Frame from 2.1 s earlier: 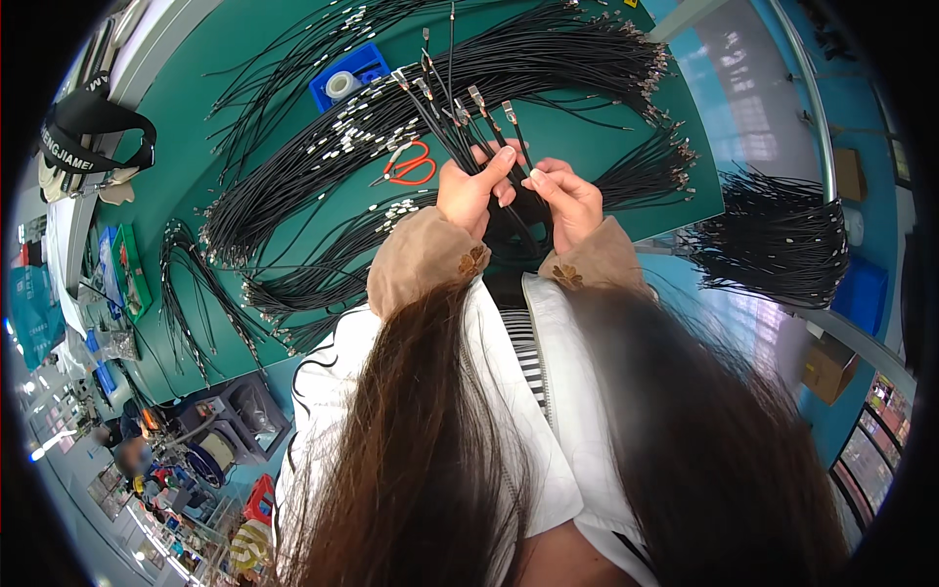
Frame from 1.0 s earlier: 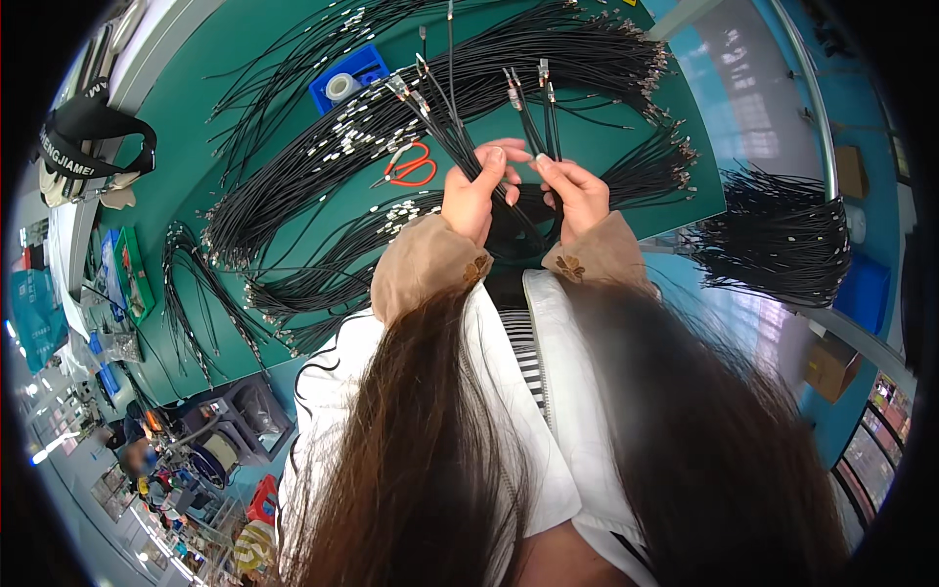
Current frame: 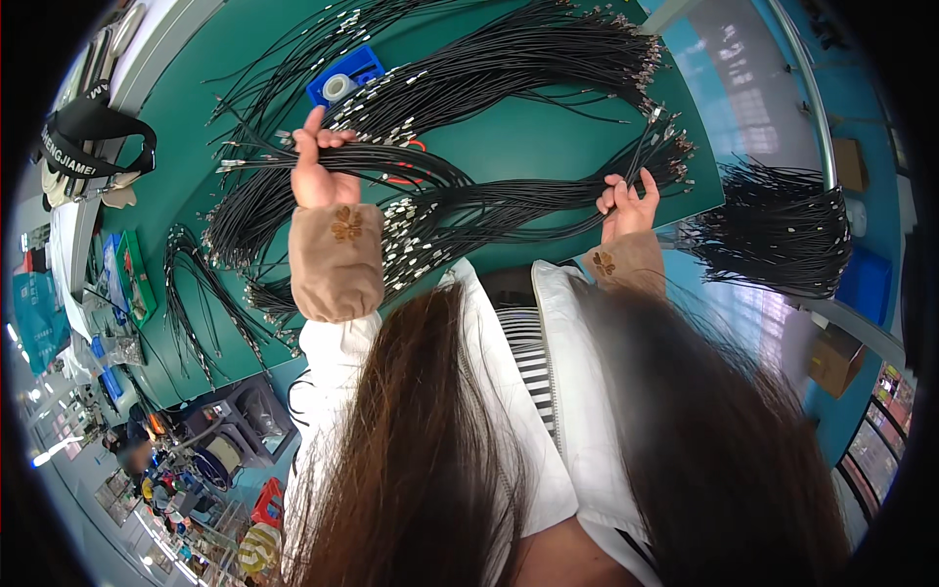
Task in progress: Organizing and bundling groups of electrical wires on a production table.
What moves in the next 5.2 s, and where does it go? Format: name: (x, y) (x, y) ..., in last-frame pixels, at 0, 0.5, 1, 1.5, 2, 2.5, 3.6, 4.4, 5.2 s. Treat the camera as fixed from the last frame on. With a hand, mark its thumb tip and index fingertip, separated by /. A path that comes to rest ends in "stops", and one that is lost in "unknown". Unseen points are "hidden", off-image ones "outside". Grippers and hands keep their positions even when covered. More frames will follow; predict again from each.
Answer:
thick bunch of black wires: (384, 158) (381, 161) (464, 142) (451, 93) (431, 92) (379, 131) (356, 133) (365, 150) (365, 150)
small bunch of black wires: (631, 173) (639, 175) (605, 184) (549, 130) (558, 132) (583, 151) (586, 230) (554, 265) (602, 210)
left hand: (290, 132)/(321, 110) (302, 123)/(334, 105) (459, 89)/(482, 92) (425, 45)/(446, 52) (393, 55)/(425, 70) (314, 98)/(336, 106) (311, 140)/(309, 128) (320, 123)/(305, 114) (431, 238)/(439, 239)
right hand: (620, 184)/(640, 171) (620, 172)/(601, 175) (550, 201)/(555, 165) (510, 141)/(524, 115) (536, 134)/(532, 125) (562, 147)/(547, 168) (562, 220)/(554, 262) (533, 251)/(521, 286) (611, 145)/(600, 175)

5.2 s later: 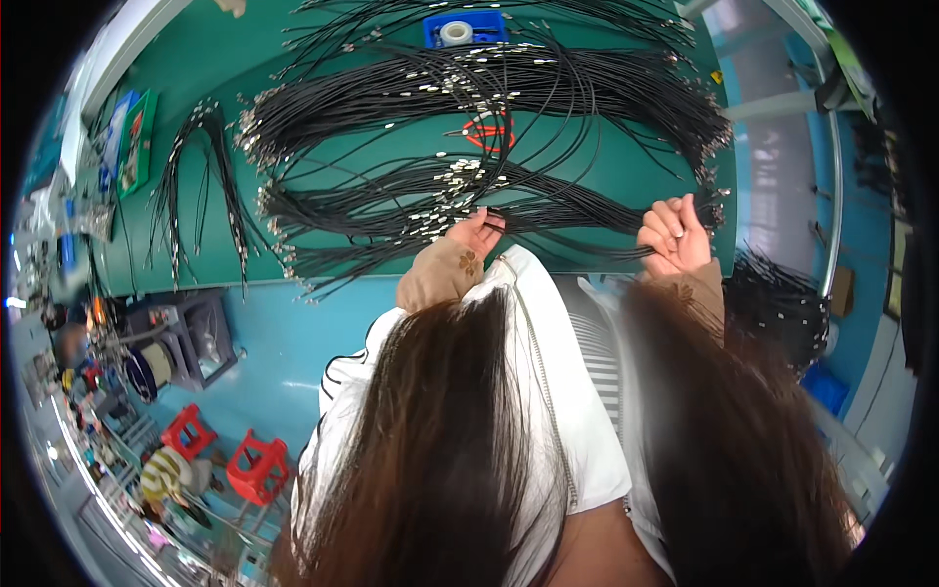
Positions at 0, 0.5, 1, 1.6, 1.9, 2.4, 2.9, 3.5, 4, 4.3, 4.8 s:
small bunch of black wires: (668, 238) (663, 229) (660, 220) (667, 230) (664, 229) (661, 217) (660, 224) (672, 244) hidden hidden hidden
black wire with metal terminals: hidden hidden hidden hidden hidden hidden hidden (627, 116) (602, 27) outside hidden
left hand: (481, 207)/(486, 212) (460, 222)/(462, 219) (554, 269)/(558, 247) (443, 216)/(441, 208) (422, 217)/(425, 213) (514, 219)/(511, 214) (551, 97)/(556, 105) outside (443, 28)/(450, 12) outside (408, 127)/(407, 116)
right hand: (691, 191)/(680, 210) (663, 203)/(651, 211) (669, 188)/(643, 213) (671, 216)/(649, 222) (669, 214)/(645, 220) (651, 201)/(625, 203) (652, 217)/(632, 220) (685, 234)/(679, 236) (759, 89)/(750, 87) (698, 26)/(689, 17) (614, 123)/(610, 127)

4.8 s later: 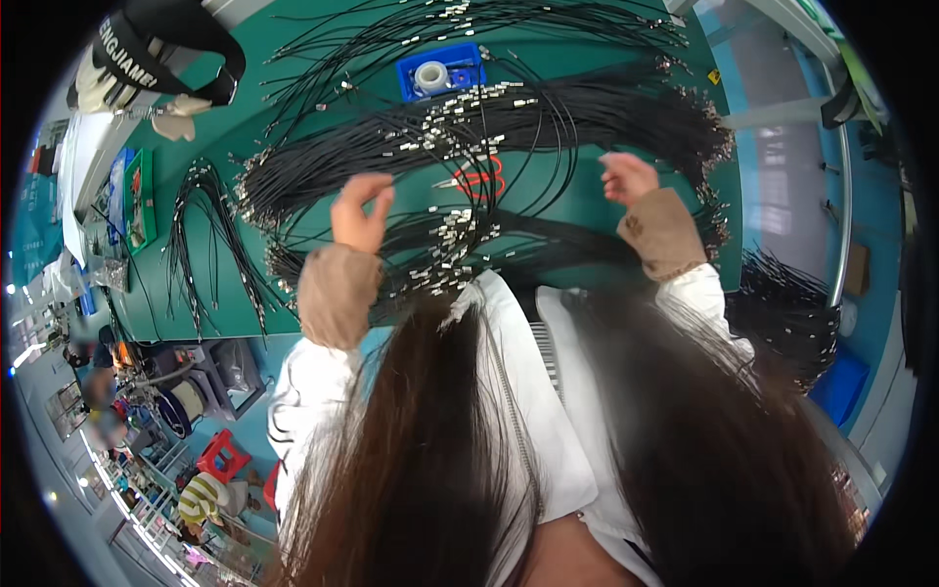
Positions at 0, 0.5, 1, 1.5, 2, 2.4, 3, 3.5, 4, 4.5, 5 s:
black wire with metal terminals: (558, 194) (534, 215) (540, 220) (582, 218) (646, 205) (710, 210) (560, 198) (651, 328) (533, 305) (651, 323) (453, 12)
left hand: (393, 193)/(391, 181) (437, 277)/(437, 264) (457, 257)/(448, 249) (472, 241)/(466, 225) (532, 232)/(532, 227) (527, 236)/(535, 234) (256, 269)/(257, 260) (453, 226)/(460, 213) (537, 253)/(539, 264) (287, 204)/(267, 179) (211, 123)/(212, 119)
right hand: (606, 154)/(603, 158) (521, 223)/(515, 224) (529, 222)/(523, 228) (657, 204)/(645, 214) (730, 182)/(714, 188) (835, 188)/(827, 182) (777, 197)/(774, 189) (651, 252)/(636, 247) (542, 290)/(542, 285) (819, 195)/(805, 180) (771, 78)/(773, 53)

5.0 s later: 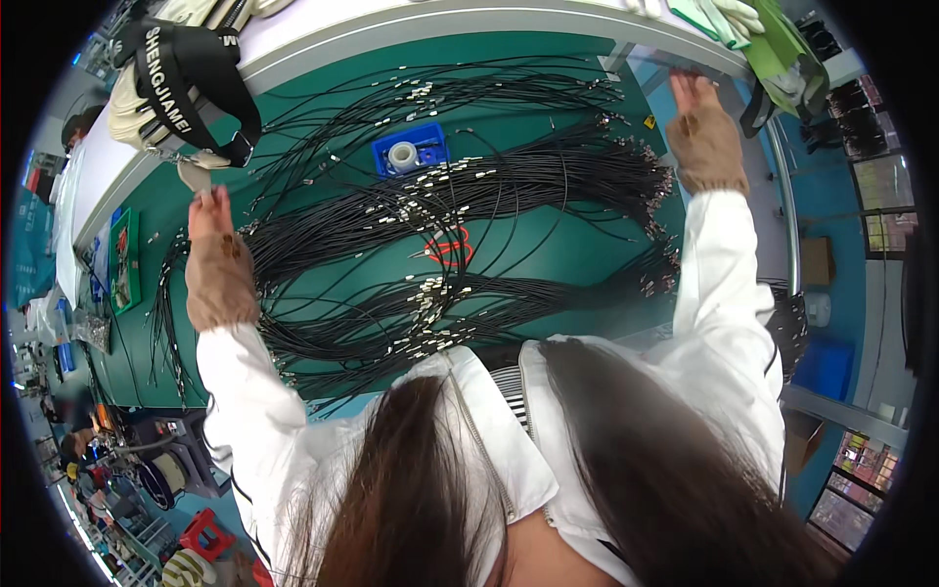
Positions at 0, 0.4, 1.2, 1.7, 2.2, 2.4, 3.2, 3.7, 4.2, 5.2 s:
black wire with metal terminals: hidden hidden (513, 270) (574, 261) (657, 287) (639, 307) (673, 293) (538, 313) (505, 323) (453, 137)
left hand: (206, 189)/(206, 186) (270, 184)/(270, 183) (431, 316)/(424, 306) (475, 302)/(479, 293) (502, 302)/(507, 298) (473, 325)/(481, 318) (515, 324)/(518, 324) (502, 296)/(499, 295) (500, 308)/(499, 307) (253, 208)/(249, 200)
right hand: (690, 108)/(690, 85) (635, 129)/(629, 133) (564, 241)/(553, 245) (682, 243)/(671, 242) (791, 270)/(786, 259) (825, 291)/(822, 279) (821, 265)/(810, 235) (542, 321)/(537, 323) (513, 329)/(507, 337) (687, 118)/(678, 116)

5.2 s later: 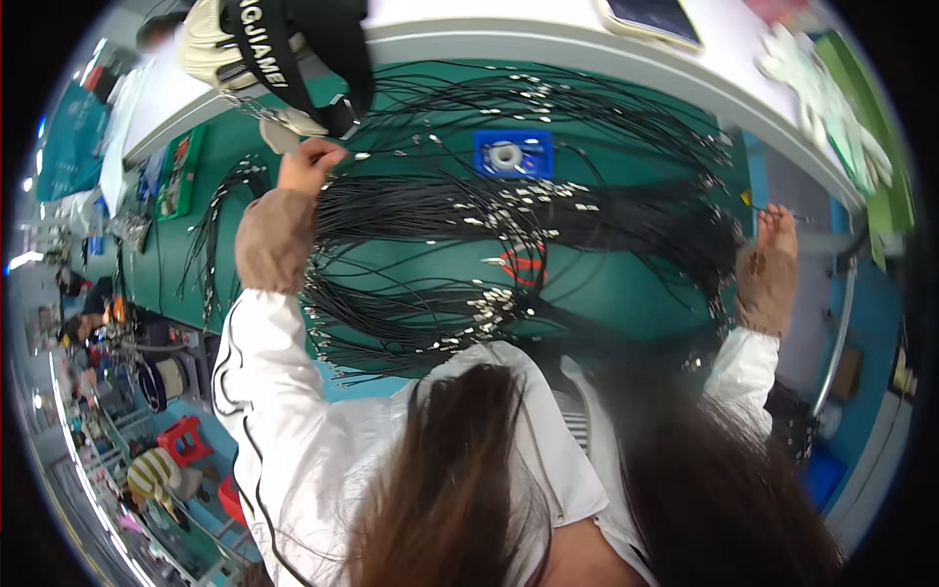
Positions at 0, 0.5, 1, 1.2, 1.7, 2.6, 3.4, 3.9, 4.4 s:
black wire with metal terminals: hidden (586, 280) (582, 274) (586, 276) (610, 277) (616, 401) (559, 372) (564, 373) (642, 376)
left hand: (333, 163)/(331, 153) (425, 150)/(417, 129) (498, 324)/(490, 310) (492, 326)/(482, 313) (500, 317)/(491, 308) (451, 347)/(449, 341) (555, 363)/(563, 358) (558, 373)/(565, 363) (513, 335)/(516, 333)
right hand: (785, 213)/(777, 206) (699, 178)/(687, 186) (565, 280)/(559, 282) (575, 282)/(567, 284) (733, 289)/(721, 283) (820, 486)/(822, 474) (564, 401)/(553, 418) (557, 406)/(552, 403) (637, 376)/(633, 374)

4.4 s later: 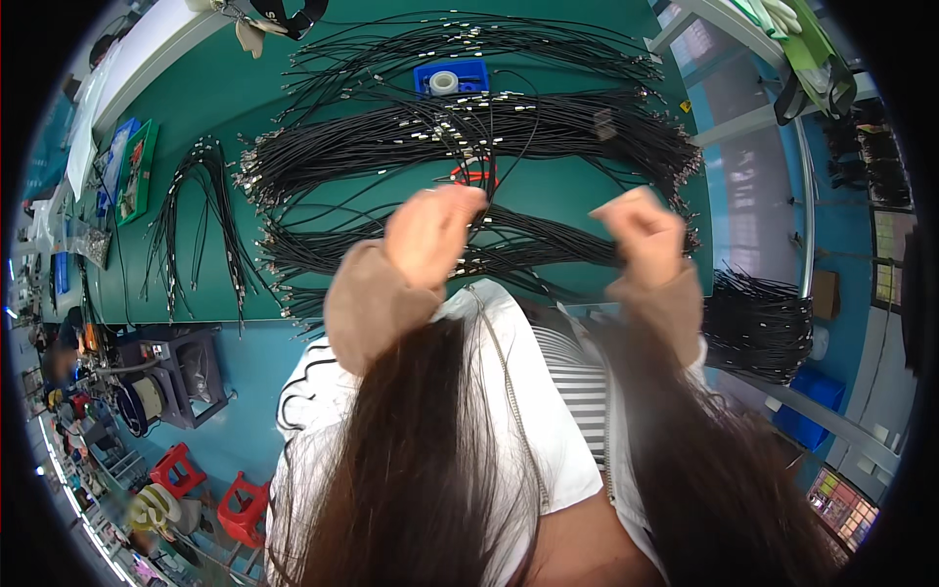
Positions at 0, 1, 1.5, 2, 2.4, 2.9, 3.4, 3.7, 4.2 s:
black wire with metal terminals: (613, 227) (526, 223) (492, 96) hidden hidden hidden hidden hidden hidden
black wire with metal terminals: hidden hidden hidden (531, 153) (561, 152) (603, 184) (630, 255) (631, 290) (657, 307)
left hand: (468, 189)/(472, 201) (489, 156)/(497, 181) (236, 109)/(243, 107) (303, 90)/(303, 91) (454, 191)/(455, 188) (480, 223)/(495, 229) (527, 220)/(536, 224) (508, 237)/(519, 236) (539, 222)/(550, 235)
right hand: (606, 216)/(602, 218) (527, 252)/(547, 251) (786, 120)/(769, 111) (591, 72)/(590, 71) (565, 94)/(558, 94) (734, 171)/(728, 167) (840, 354)/(840, 347) (842, 366)/(842, 359) (889, 350)/(889, 334)

